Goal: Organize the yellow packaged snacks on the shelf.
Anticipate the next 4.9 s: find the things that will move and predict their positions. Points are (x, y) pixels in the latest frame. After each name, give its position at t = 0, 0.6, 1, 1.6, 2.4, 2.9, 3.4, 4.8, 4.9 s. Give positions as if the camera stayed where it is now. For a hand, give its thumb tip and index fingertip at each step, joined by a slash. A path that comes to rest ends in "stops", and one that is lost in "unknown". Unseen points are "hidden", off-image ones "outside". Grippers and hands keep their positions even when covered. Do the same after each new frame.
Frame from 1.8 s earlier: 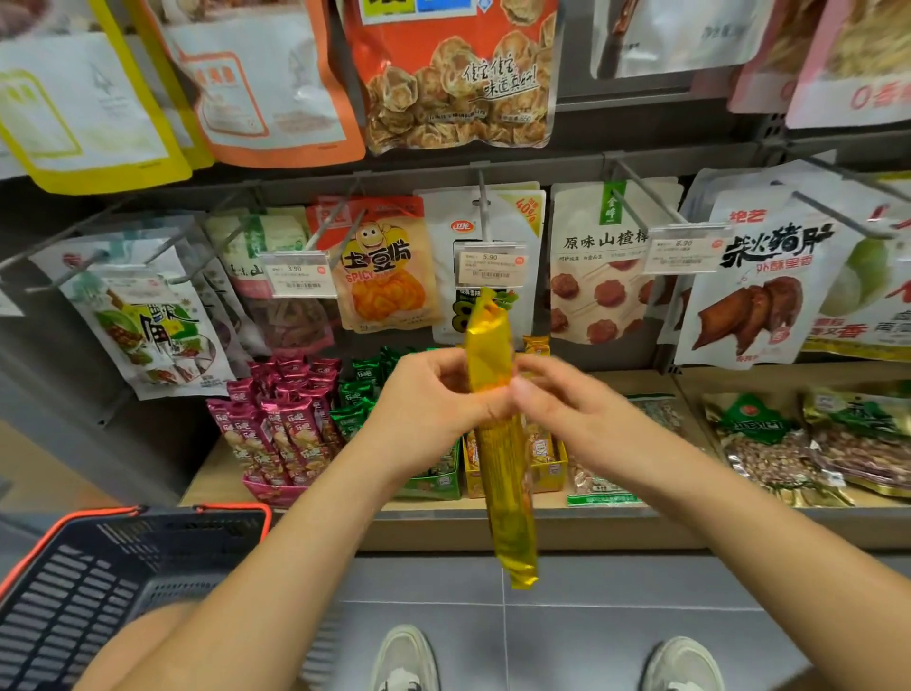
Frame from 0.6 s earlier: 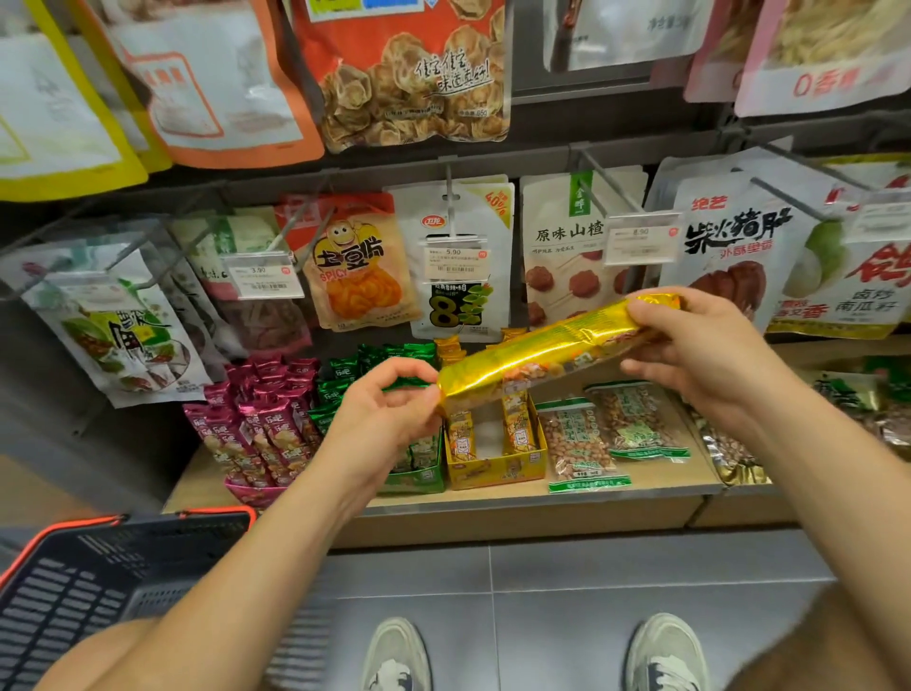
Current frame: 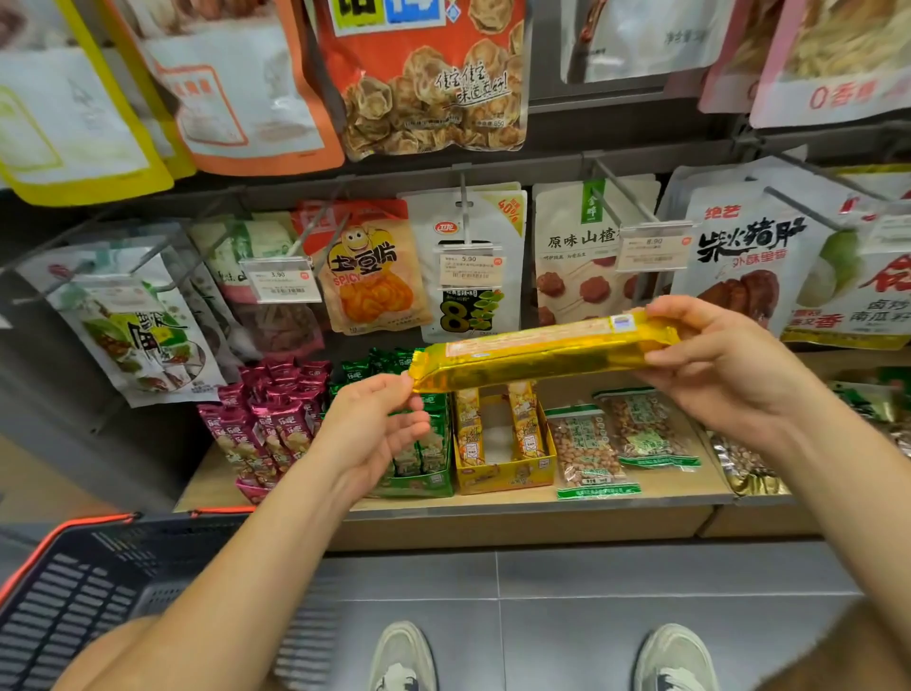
yellow foil snack pack: (542, 353) (542, 413) (543, 415) (546, 431) (486, 391) (498, 381) (487, 380) stops
yellow foil snack pack: (470, 425) (470, 425) (470, 425) (470, 425) (470, 425) (470, 425) (472, 419) (492, 461) (500, 466)
left hand: (412, 378)/(422, 387) (421, 387)/(430, 383) (441, 361)/(441, 394) (468, 475)/(457, 457) (497, 362)/(497, 340) (501, 340)/(495, 323) (498, 345)/(499, 325) (411, 360)/(413, 360) (418, 364)/(430, 360)
right hand: (642, 363)/(641, 313) (614, 469)/(584, 437) (610, 459)/(597, 408) (571, 411)/(582, 379) (497, 385)/(523, 334) (519, 375)/(534, 352) (510, 386)/(539, 349) (452, 479)/(441, 435) (456, 427)/(432, 418)

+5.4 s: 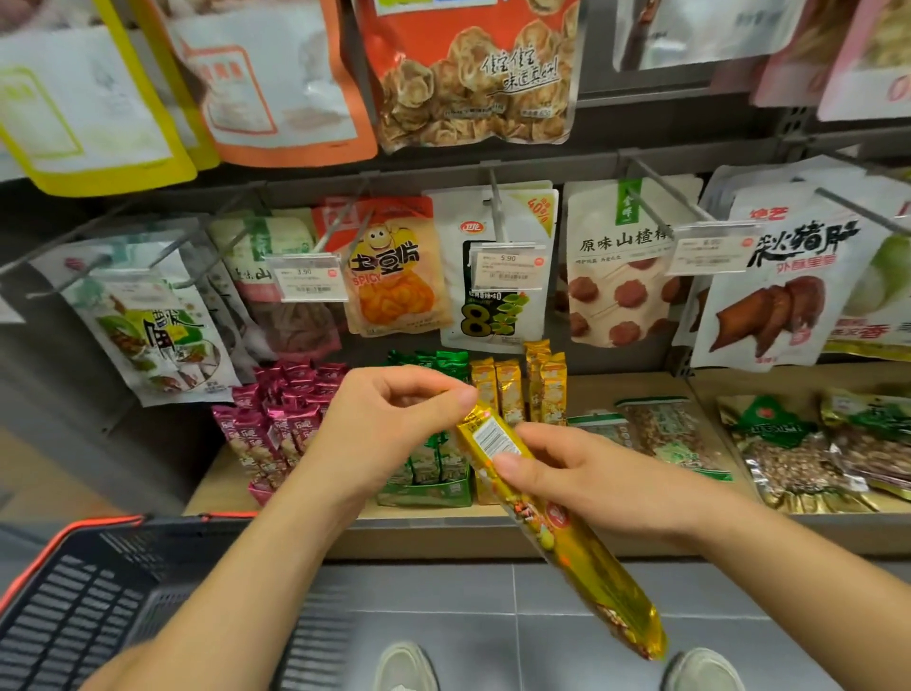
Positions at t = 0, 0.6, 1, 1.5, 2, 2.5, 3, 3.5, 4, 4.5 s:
yellow foil snack pack: (557, 524) (550, 517) (533, 498) (516, 410) (499, 425) (503, 438) (531, 426) (535, 446) (519, 454) (520, 444)
left hand: (481, 393)/(481, 391) (488, 382)/(474, 366) (506, 394)/(496, 382) (538, 444)/(522, 363) (545, 435)/(520, 396) (472, 467)/(451, 437) (501, 466)/(493, 404) (503, 469)/(498, 393) (475, 412)/(476, 435) (491, 418)/(475, 424)
right hand: (492, 460)/(476, 465) (486, 460)/(471, 443) (488, 444)/(468, 446) (495, 417)/(492, 438) (566, 382)/(552, 408) (601, 390)/(584, 339) (557, 458)/(547, 412) (509, 477)/(494, 441) (505, 499)/(525, 442) (496, 476)/(502, 429)

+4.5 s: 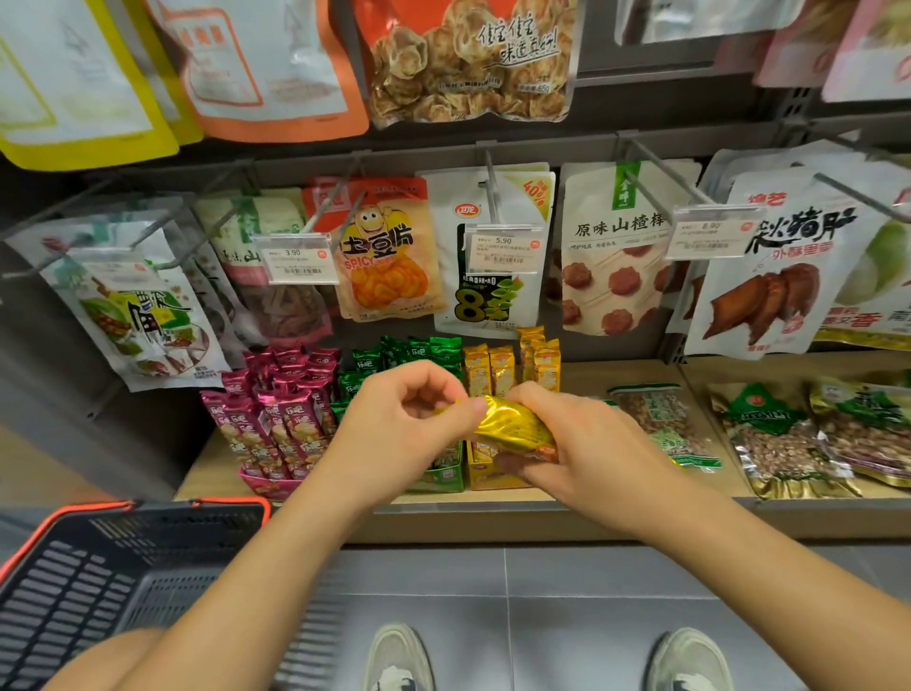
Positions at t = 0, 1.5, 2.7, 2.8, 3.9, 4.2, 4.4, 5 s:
yellow foil snack pack: hidden hidden hidden hidden (664, 359) (688, 286) (645, 282) (577, 351)
yellow foil snack pack: (478, 375) (478, 375) (478, 375) (478, 375) (478, 375) (478, 375) (478, 375) (573, 329)
left hand: (485, 403)/(468, 409) (407, 417)/(412, 375) (548, 386)/(546, 406) (536, 383)/(537, 405) (499, 369)/(505, 372) (512, 339)/(525, 337) (493, 360)/(499, 352) (491, 364)/(495, 347)
right hand: (489, 461)/(495, 415) (600, 390)/(601, 393) (531, 456)/(515, 433) (525, 453)/(509, 422) (493, 438)/(493, 423) (549, 386)/(558, 377) (542, 375)/(558, 348) (522, 416)/(530, 392)

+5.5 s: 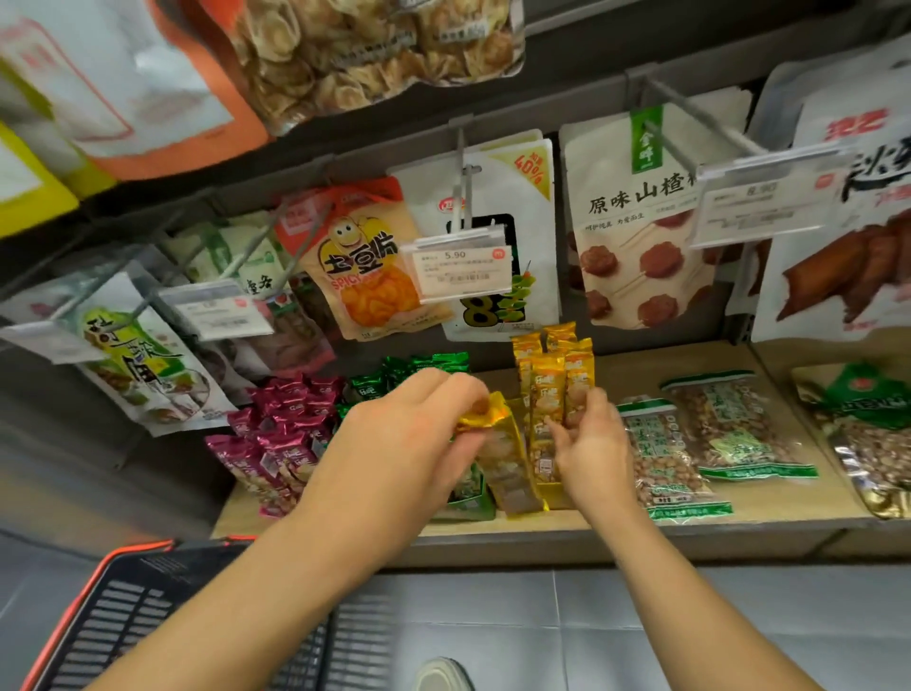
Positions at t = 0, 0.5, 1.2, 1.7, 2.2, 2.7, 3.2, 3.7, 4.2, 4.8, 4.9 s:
left hand: (492, 432)/(485, 404) (452, 434)/(449, 432) (447, 420)/(450, 433) (494, 459)/(497, 457) (452, 440)/(463, 430) (506, 519)/(510, 444) (387, 473)/(400, 406) (383, 379)/(325, 329) (500, 472)/(507, 461) (537, 567)/(552, 550) (536, 573)/(543, 559)
right hand: (552, 421)/(571, 397) (429, 449)/(423, 444) (443, 505)/(462, 480) (453, 519)/(491, 480) (472, 520)/(463, 461) (480, 569)/(503, 500) (522, 589)/(514, 534) (464, 521)/(435, 433) (460, 558)/(454, 455) (639, 336)/(654, 337) (644, 338)/(658, 336)

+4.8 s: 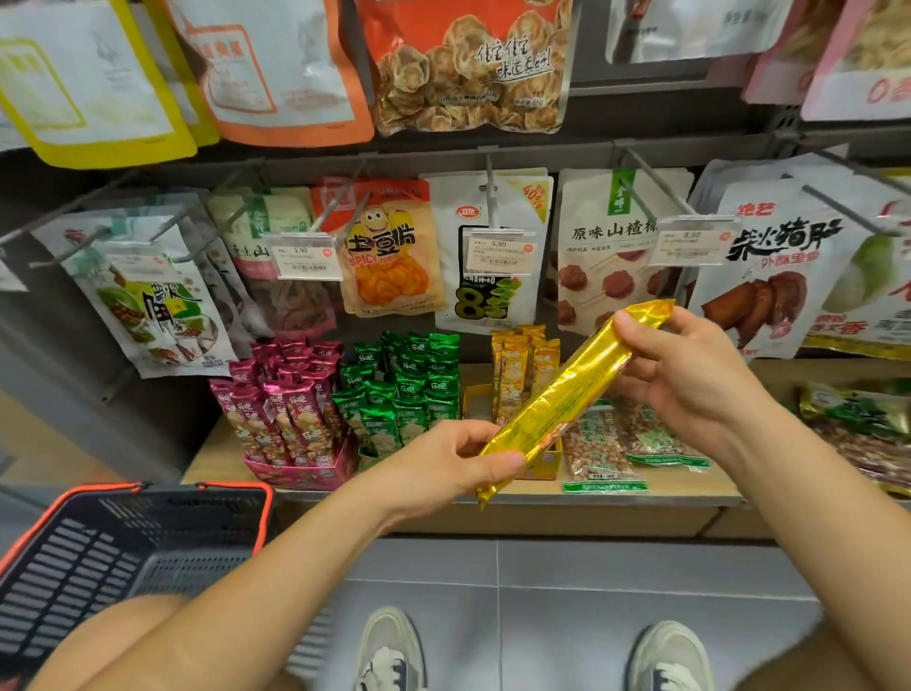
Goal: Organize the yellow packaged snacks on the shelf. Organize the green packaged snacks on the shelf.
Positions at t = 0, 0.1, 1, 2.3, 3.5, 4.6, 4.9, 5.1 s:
yellow foil snack pack: (572, 399) (572, 402) (539, 389) (459, 411) (479, 377) (471, 357) stops
green foil snack pack: (443, 413) (443, 413) (443, 413) (443, 413) (443, 413) (444, 420) (444, 384) (462, 419)
left hand: (530, 456)/(535, 457) (527, 464)/(527, 465) (479, 472)/(489, 405) (427, 384)/(452, 361) (480, 355)/(475, 336) (401, 403)/(422, 385) (401, 410)/(429, 385) (415, 391)/(427, 394)
right hand: (609, 318)/(618, 320) (612, 320)/(620, 321) (575, 332)/(598, 313) (472, 446)/(472, 425) (527, 451)/(536, 453) (441, 418)/(449, 392) (448, 364)/(450, 334) (443, 361)/(436, 327)

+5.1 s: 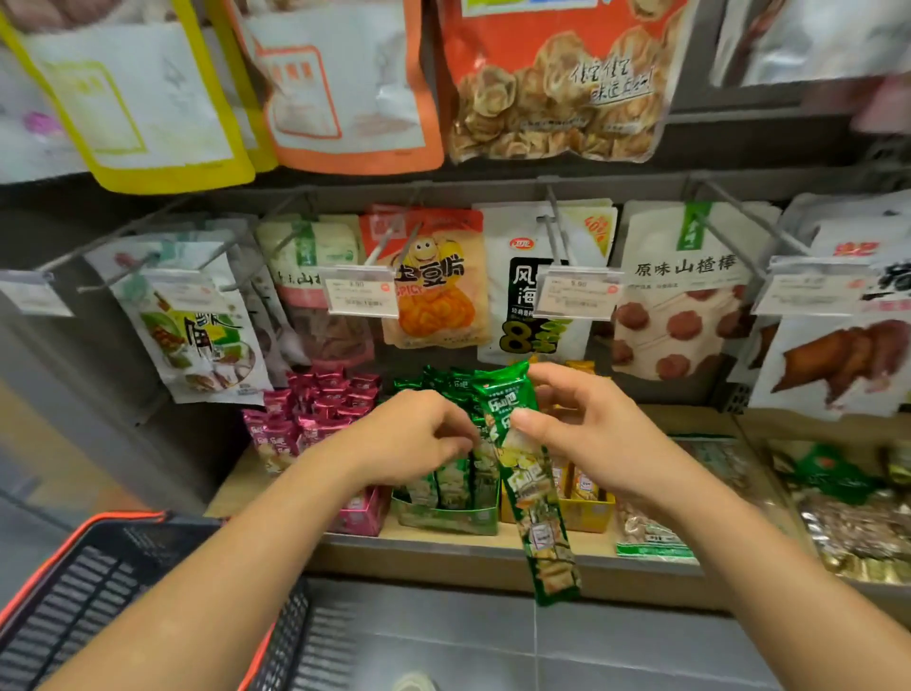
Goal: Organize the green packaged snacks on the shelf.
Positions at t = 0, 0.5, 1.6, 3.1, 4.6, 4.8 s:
green foil snack pack: (528, 482) (549, 552) (467, 552) (362, 469) (390, 485) (416, 480)
left hand: (466, 438)/(478, 442) (457, 401)/(470, 418) (370, 423)/(378, 406) (262, 403)/(266, 389) (331, 413)/(308, 402) (369, 434)/(349, 398)
right hand: (505, 411)/(497, 370) (489, 467)/(458, 436) (373, 482)/(400, 465) (399, 576)/(331, 490) (456, 542)/(454, 512) (481, 526)/(483, 501)

